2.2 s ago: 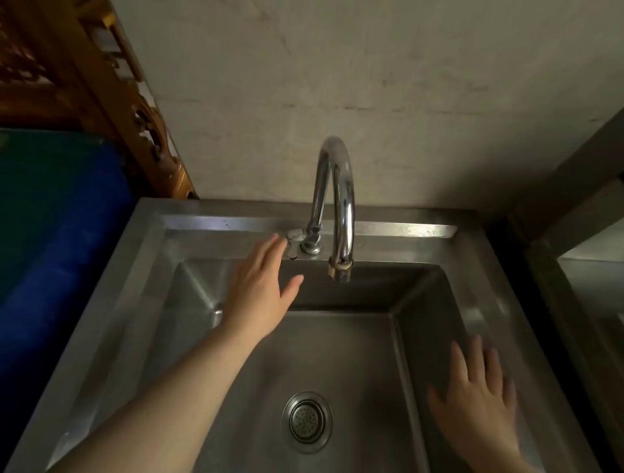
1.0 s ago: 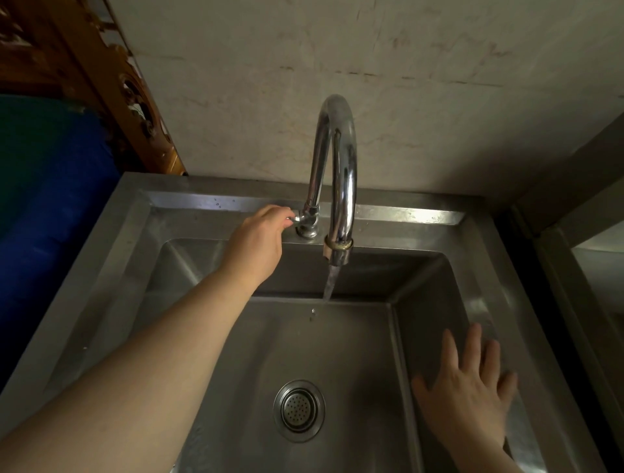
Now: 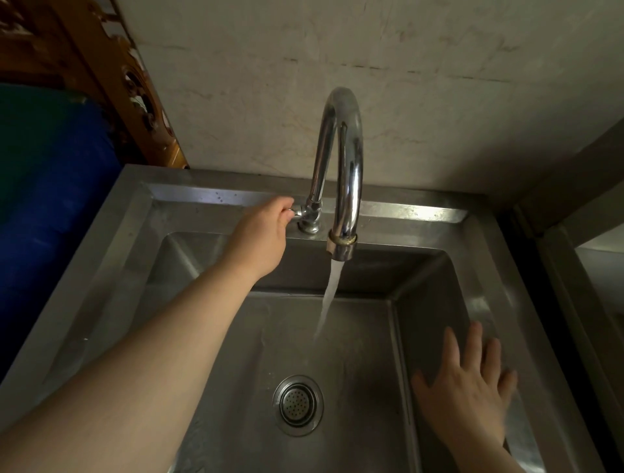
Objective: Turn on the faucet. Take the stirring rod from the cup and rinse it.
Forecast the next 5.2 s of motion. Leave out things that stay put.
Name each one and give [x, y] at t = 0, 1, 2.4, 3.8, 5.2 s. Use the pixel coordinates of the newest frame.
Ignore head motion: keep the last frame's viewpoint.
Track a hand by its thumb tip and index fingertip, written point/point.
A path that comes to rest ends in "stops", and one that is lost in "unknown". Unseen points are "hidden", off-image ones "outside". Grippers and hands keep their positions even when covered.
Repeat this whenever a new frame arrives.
left hand: [287, 208]/[292, 197] [33, 410]/[32, 296] unknown
right hand: [412, 369]/[449, 329] outside/[410, 413] unknown

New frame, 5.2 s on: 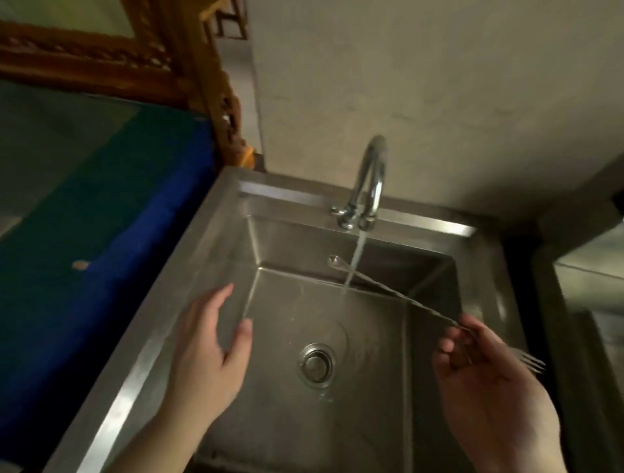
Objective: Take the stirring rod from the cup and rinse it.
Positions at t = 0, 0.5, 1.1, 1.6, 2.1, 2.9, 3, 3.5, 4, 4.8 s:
twisted metal stirring rod: [429, 310] [419, 315] [372, 315] [352, 314] [345, 301] [331, 269] [326, 269] [329, 278] [359, 316] [354, 368]
left hand: [245, 321]/[232, 286] [342, 267]/[339, 256] [347, 257]/[345, 258] [366, 266]/[367, 258] [337, 241]/[338, 234] [290, 260]/[285, 257] [289, 273]/[285, 270] [294, 284]/[295, 282] [351, 264]/[354, 259] [310, 292]/[311, 283]
right hand: [478, 333]/[470, 325] [448, 339]/[443, 325] [384, 349]/[375, 349] [359, 290]/[349, 288] [344, 281]/[336, 282] [365, 262]/[363, 265] [355, 260]/[353, 261] [366, 265]/[360, 263] [360, 368]/[363, 376] [358, 397]/[353, 399]

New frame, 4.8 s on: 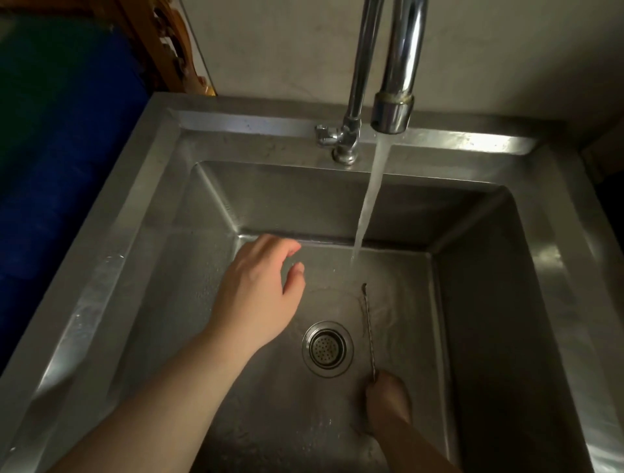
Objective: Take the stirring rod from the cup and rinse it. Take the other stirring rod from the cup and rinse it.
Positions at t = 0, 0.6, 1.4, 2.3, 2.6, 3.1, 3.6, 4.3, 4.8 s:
twisted metal stirring rod: hidden hidden hidden outside outside outside [106, 345] [467, 295] [419, 289]
left hand: [295, 266]/[295, 252] [234, 277]/[227, 249] unknown
right hand: [380, 382]/[373, 383] [349, 341]/[356, 337] unknown

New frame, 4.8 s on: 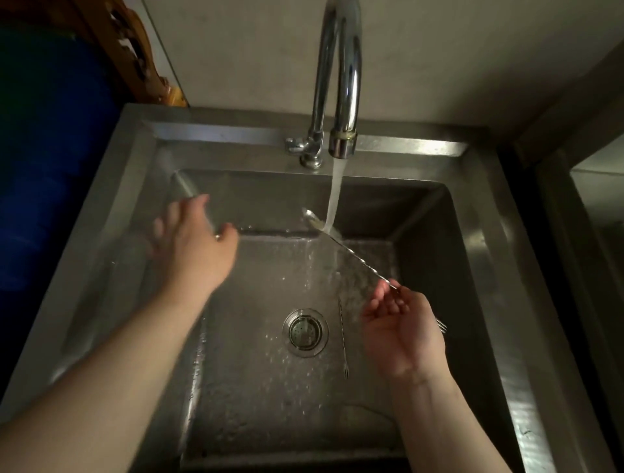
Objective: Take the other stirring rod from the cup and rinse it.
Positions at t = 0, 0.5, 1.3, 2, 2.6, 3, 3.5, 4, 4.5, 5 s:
twisted metal stirring rod: [375, 272] [351, 270] [296, 250] [339, 243] [378, 268] [332, 281] [317, 312] [321, 317] [317, 314] [317, 314]
left hand: [226, 226]/[202, 201] [204, 259]/[184, 221] [203, 259]/[184, 227] [203, 257]/[186, 227] [203, 257]/[186, 228] [205, 257]/[187, 231] [206, 259]/[189, 231] [205, 260]/[189, 233] [257, 187]/[242, 159] [284, 144]/[296, 135]
right hand: [389, 289]/[389, 281] [372, 293]/[371, 286] [320, 225]/[312, 238] [372, 236]/[358, 234] [418, 294]/[419, 283] [356, 286]/[350, 285] [319, 349]/[318, 331] [323, 352]/[316, 328] [330, 306]/[326, 293] [330, 296]/[325, 285]

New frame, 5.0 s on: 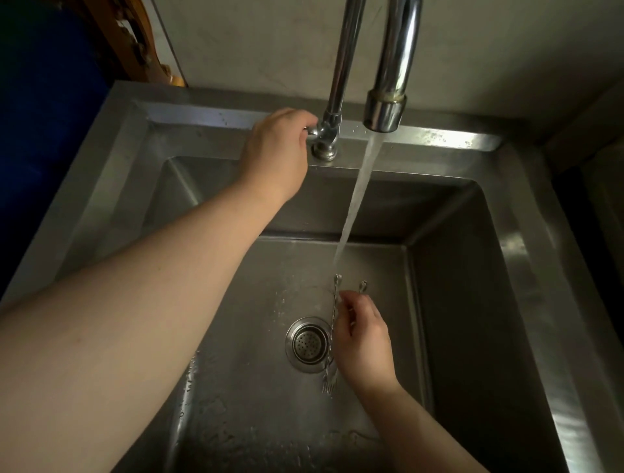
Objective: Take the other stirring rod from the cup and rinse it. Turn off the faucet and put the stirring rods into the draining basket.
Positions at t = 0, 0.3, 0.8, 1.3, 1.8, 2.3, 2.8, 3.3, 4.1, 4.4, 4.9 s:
twisted metal stirring rod: [361, 292] [361, 292] [361, 292] [361, 292] [355, 333] [374, 326] hidden hidden hidden hidden hidden
twisted metal stirring rod: [331, 334] [331, 334] [331, 334] [331, 334] [336, 329] [339, 319] hidden hidden hidden hidden hidden
left hand: [297, 128]/[310, 119] [296, 136]/[313, 127] [300, 166]/[312, 142] [330, 326]/[324, 321] [324, 346]/[321, 349] [323, 327]/[324, 329] [392, 330]/[394, 335] unknown
right hand: [343, 307]/[338, 295] [342, 295]/[338, 283] [345, 325]/[343, 314] [341, 344]/[348, 348] [350, 348]/[352, 351] [358, 334]/[359, 341] [514, 342]/[510, 348] unknown

